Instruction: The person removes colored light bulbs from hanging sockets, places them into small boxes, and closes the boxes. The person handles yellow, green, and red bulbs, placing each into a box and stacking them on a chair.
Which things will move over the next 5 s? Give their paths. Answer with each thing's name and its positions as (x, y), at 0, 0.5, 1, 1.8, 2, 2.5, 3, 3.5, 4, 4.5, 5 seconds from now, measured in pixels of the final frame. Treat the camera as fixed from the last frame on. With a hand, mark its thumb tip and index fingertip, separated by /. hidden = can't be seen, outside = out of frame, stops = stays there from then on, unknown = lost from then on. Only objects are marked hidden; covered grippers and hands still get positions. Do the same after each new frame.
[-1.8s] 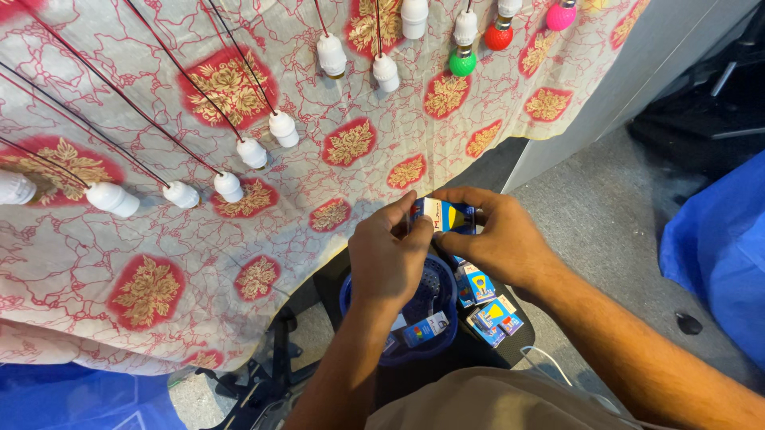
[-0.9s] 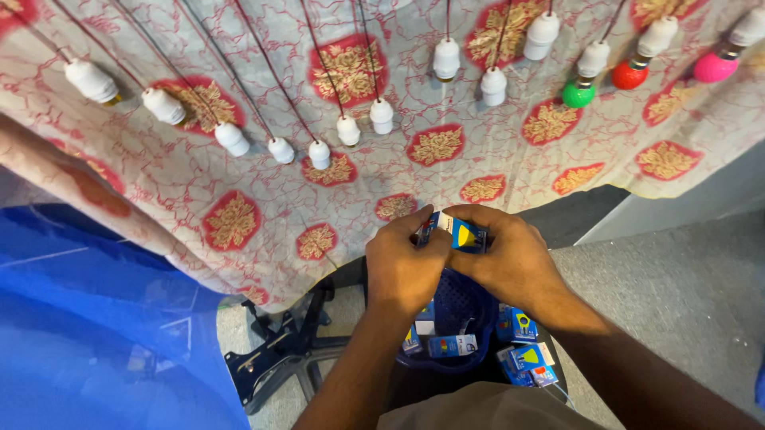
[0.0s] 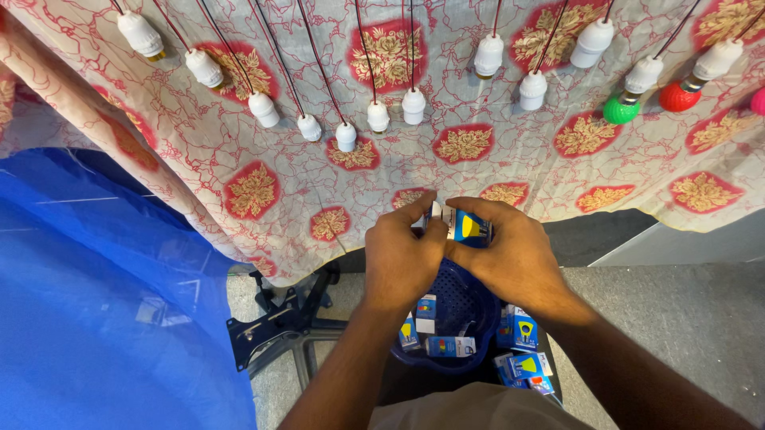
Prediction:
blue and white bulb box: (460, 225) (460, 233) (461, 235) (461, 201) (454, 200) (448, 206) (459, 253) (526, 285) (575, 354) (556, 344) (548, 340)
left hand: (439, 219)/(428, 194) (431, 222)/(425, 202) (435, 224)/(429, 204) (445, 208)/(436, 170) (420, 186)/(436, 170) (429, 182)/(439, 175) (454, 212)/(458, 214) (491, 272)/(486, 280) (507, 329)/(501, 333) (498, 336)/(494, 339) (489, 334)/(485, 338)
right hand: (447, 250)/(455, 203) (447, 256)/(458, 213) (441, 254)/(451, 209) (454, 229)/(470, 181) (450, 231)/(465, 177) (436, 232)/(454, 180) (463, 272)/(471, 233) (526, 313)/(540, 291) (569, 378)/(590, 375) (541, 350)/(545, 359) (532, 345)/(532, 347)

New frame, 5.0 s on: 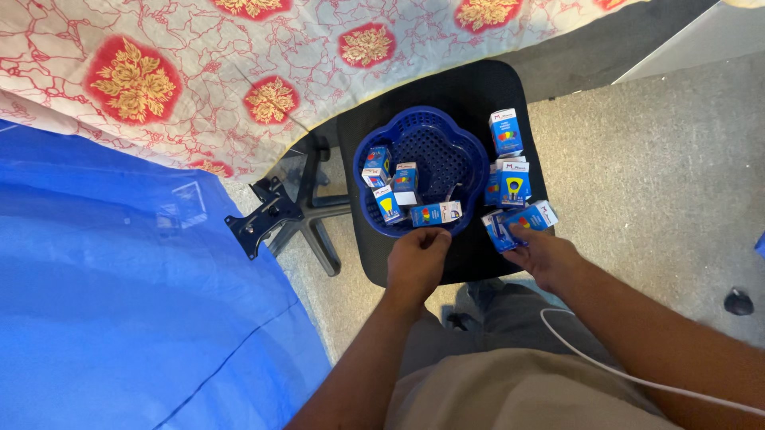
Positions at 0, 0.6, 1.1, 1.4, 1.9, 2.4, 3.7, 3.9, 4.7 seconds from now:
blue and white bulb box: (530, 221) (514, 330) stops
blue and white bulb box: (405, 183) (405, 183) (405, 183) (402, 184) (397, 170) (412, 197) stops
left hand: (446, 236)/(445, 237) (421, 214)/(419, 218) (424, 200)/(407, 184) (415, 200)/(403, 180) (387, 184)/(384, 171) (441, 59)/(440, 49) unknown
right hand: (512, 227)/(514, 227) (459, 201)/(458, 209) (432, 182)/(439, 190) (434, 182)/(442, 192) (423, 156)/(426, 162) (518, 26)/(522, 33) unknown

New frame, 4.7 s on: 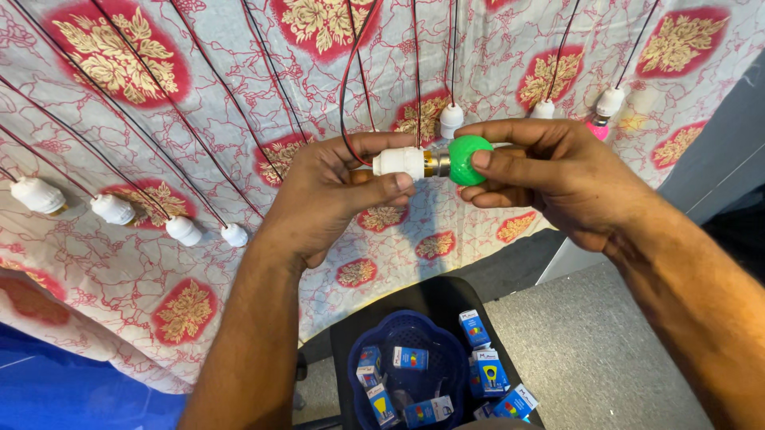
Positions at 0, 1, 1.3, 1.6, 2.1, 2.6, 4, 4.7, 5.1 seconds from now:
green light bulb: (466, 160) (460, 163) (460, 167) (464, 162) (461, 186) (457, 192) (540, 222) (517, 219) (510, 211)
white hanging bulb socket: (402, 164) (396, 159) (399, 163) (397, 159) (399, 179) (396, 183) (435, 148) (423, 176) (419, 171)
left hand: (408, 183)/(411, 144) (405, 174)/(410, 140) (406, 175)/(412, 146) (404, 171)/(410, 142) (404, 191)/(412, 163) (402, 193)/(410, 164) (455, 177)/(459, 148) (397, 180)/(439, 169) (406, 175)/(424, 173)
right hand: (487, 159)/(463, 141) (475, 167)/(455, 142) (473, 173)/(453, 144) (472, 171)/(456, 136) (478, 184)/(458, 166) (474, 196)/(456, 173) (548, 192)/(522, 196) (529, 236)/(508, 192) (515, 241)/(513, 180)

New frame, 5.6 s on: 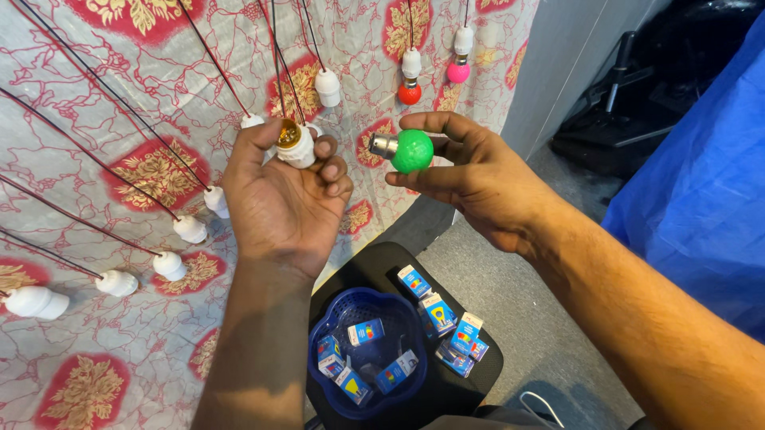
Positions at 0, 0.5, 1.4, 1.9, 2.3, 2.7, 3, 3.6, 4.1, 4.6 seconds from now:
green light bulb: (408, 150) (404, 151) (379, 151) (398, 152) (396, 165) (400, 157) (405, 155) (434, 139) (459, 117) (467, 119)
white hanging bulb socket: (294, 142) (299, 148) (302, 138) (309, 129) (314, 141) (335, 144) (336, 150) (349, 146) (370, 102) (386, 78)
left hand: (267, 119)/(294, 134) (268, 133)/(310, 133) (280, 134)/(294, 130) (292, 137)/(307, 128) (292, 141)/(310, 133) (310, 144)/(339, 130) (312, 149)/(346, 131) (367, 142)/(346, 131) (382, 102)/(366, 98) (366, 130)/(361, 130)
right hand: (412, 175)/(404, 125) (410, 180)/(399, 125) (400, 168)/(374, 120) (422, 163)/(403, 124) (420, 156)/(409, 141) (421, 154)/(409, 134) (428, 151)/(413, 132) (455, 131)/(447, 122) (480, 106)/(468, 104) (487, 99)/(471, 108)

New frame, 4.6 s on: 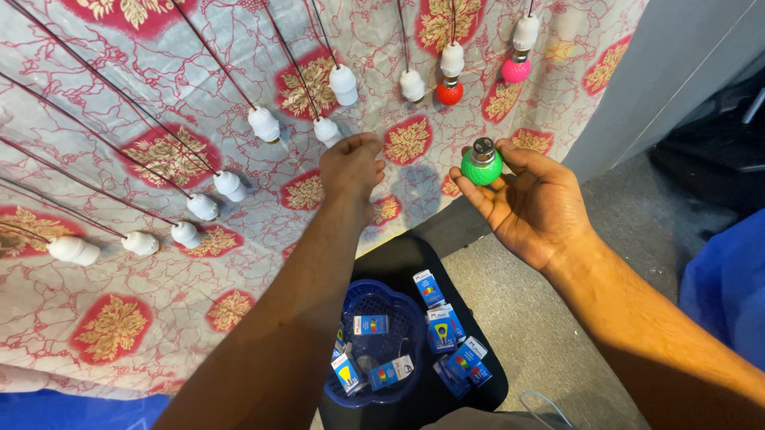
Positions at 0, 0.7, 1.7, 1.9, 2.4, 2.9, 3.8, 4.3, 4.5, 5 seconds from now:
green light bulb: (482, 162) (379, 270) (402, 312) (400, 311) (412, 314) (430, 317) (399, 263) (343, 235) (327, 233) (310, 238)
blue and white bulb box: (390, 373) (390, 373) (390, 373) (390, 373) (390, 373) (410, 363) (364, 287) (315, 268) (298, 254) (310, 256)
left hand: (379, 143)/(376, 140) (357, 263)/(366, 252) (342, 340)/(345, 341) (355, 357)/(354, 357) (392, 360)/(380, 342) (393, 366)/(386, 350) (360, 320)/(302, 245) (307, 301)/(256, 248) (296, 286)/(242, 237) (304, 292)/(248, 235)
right hand: (510, 144)/(490, 150) (389, 265)/(382, 250) (403, 298)/(403, 297) (400, 300)/(406, 296) (416, 309)/(422, 304) (435, 310)/(440, 306) (414, 257)/(415, 255) (360, 236)/(366, 222) (350, 243)/(352, 213) (328, 251)/(334, 220)

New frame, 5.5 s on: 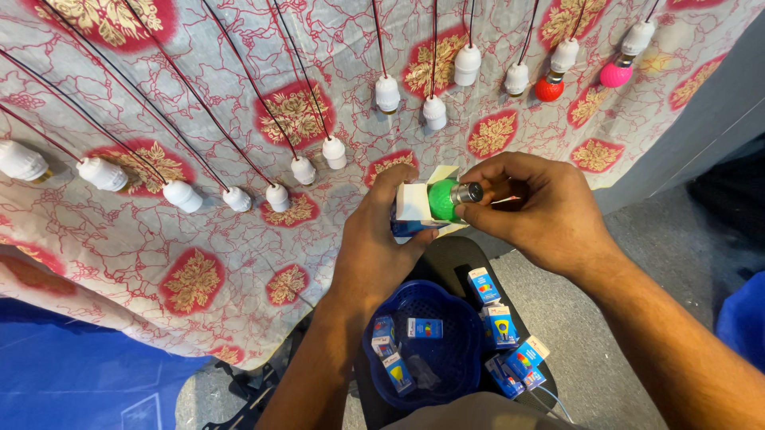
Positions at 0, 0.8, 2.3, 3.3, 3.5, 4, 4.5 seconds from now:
green light bulb: (449, 198) (434, 219) (424, 221) hidden hidden hidden hidden
blue and white bulb box: (421, 209) (412, 226) (420, 221) (430, 231) (440, 230) (467, 232) (475, 226)
left hand: (435, 234)/(408, 171) (432, 244)/(414, 199) (434, 253)/(411, 202) (443, 260)/(428, 211) (435, 245)/(426, 212) (418, 211)/(421, 206) (444, 216)/(441, 205)
right hand: (465, 214)/(466, 188) (444, 232)/(435, 208) (461, 250)/(456, 173) (455, 238)/(443, 214) (448, 258)/(447, 202) (455, 257)/(457, 211) (457, 250)/(477, 198)

